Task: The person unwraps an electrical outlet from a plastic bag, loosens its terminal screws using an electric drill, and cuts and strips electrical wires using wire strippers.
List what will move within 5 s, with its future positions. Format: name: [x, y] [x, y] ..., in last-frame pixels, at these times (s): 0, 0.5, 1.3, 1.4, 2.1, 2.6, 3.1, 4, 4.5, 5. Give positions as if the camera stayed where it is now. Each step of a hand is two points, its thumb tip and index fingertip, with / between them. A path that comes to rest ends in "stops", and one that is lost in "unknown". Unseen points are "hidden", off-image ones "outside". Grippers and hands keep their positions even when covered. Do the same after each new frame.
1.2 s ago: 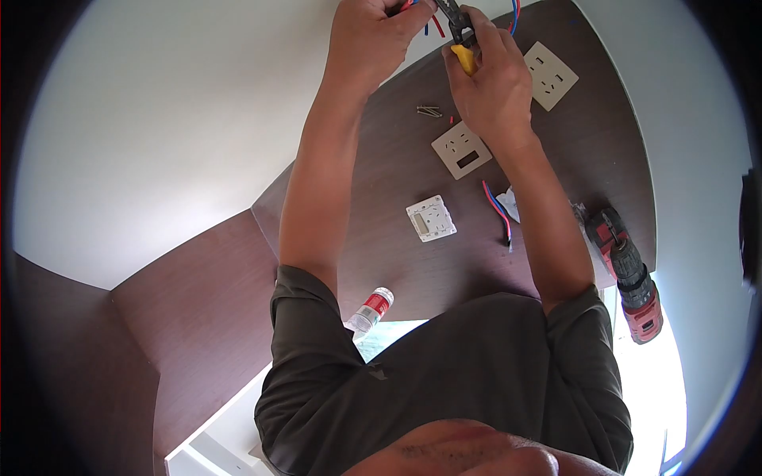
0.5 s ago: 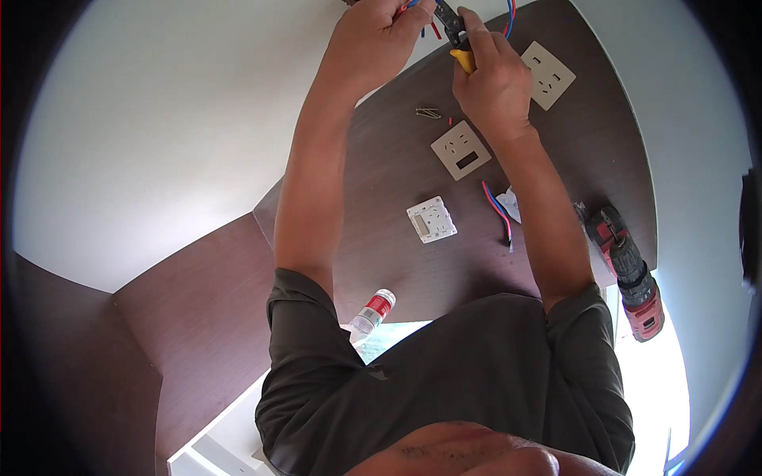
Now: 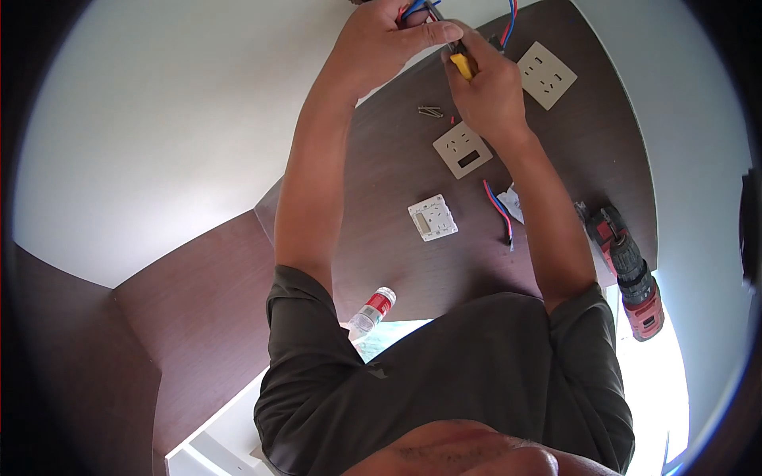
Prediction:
yellow-handled wire strippers: [456, 50] [452, 57] [507, 55] [500, 63] [481, 66] [470, 48] [469, 48] [469, 56] [506, 48] [500, 81]
red and blue electrical wires: [417, 10] [415, 13] [427, 13] [421, 11] [441, 12] [449, 13] [447, 16] [447, 18] [431, 24] [427, 19]
left hand: [459, 20]/[441, 25] [455, 27]/[436, 26] [417, 37]/[426, 18] [429, 35]/[448, 18] [447, 15]/[439, 8] [444, 22]/[432, 16] [443, 24]/[422, 25] [471, 37]/[448, 39] [458, 31]/[429, 44] [415, 39]/[426, 25]
right hand: [444, 63]/[447, 23] [433, 67]/[442, 39] [473, 58]/[491, 34] [469, 68]/[488, 41] [461, 78]/[482, 43] [458, 66]/[477, 23] [464, 65]/[480, 17] [455, 68]/[465, 29] [474, 55]/[483, 41] [474, 91]/[481, 65]

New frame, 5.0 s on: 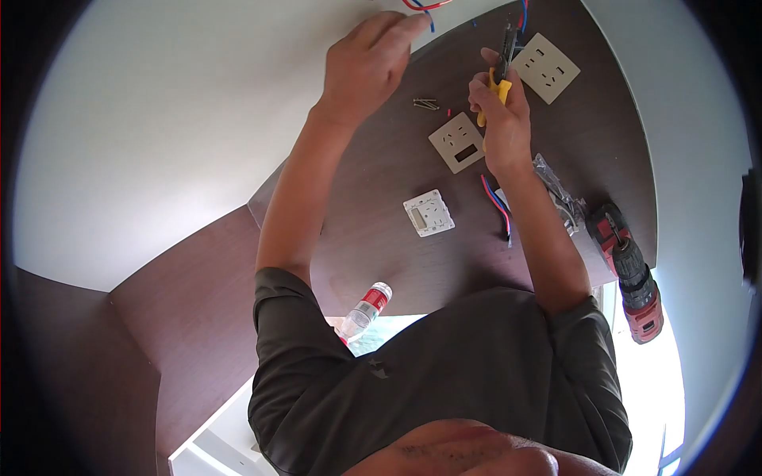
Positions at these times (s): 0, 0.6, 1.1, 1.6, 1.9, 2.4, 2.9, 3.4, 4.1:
yellow-handled wire strippers: [501, 74] [488, 60] [475, 39] [472, 39] [472, 38] [470, 53] [516, 127] [543, 160] [562, 141]
red and blue electrical wires: [424, 8] [450, 5] [447, 5] [443, 7] [441, 10] [440, 13] hidden hidden hidden
left hand: [411, 29]/[423, 14] [452, 10]/[440, 3] [447, 13]/[434, 7] [442, 10]/[430, 6] [451, 18]/[430, 18] [454, 41]/[437, 41] [436, 74]/[414, 33] [416, 175]/[424, 173] [393, 188]/[397, 185]
right hand: [473, 84]/[481, 57] [467, 73]/[489, 27] [472, 60]/[493, 7] [474, 59]/[484, 1] [470, 48]/outside [449, 65]/[453, 26] [492, 143]/[511, 107] [533, 175]/[561, 138] [544, 129]/[559, 106]

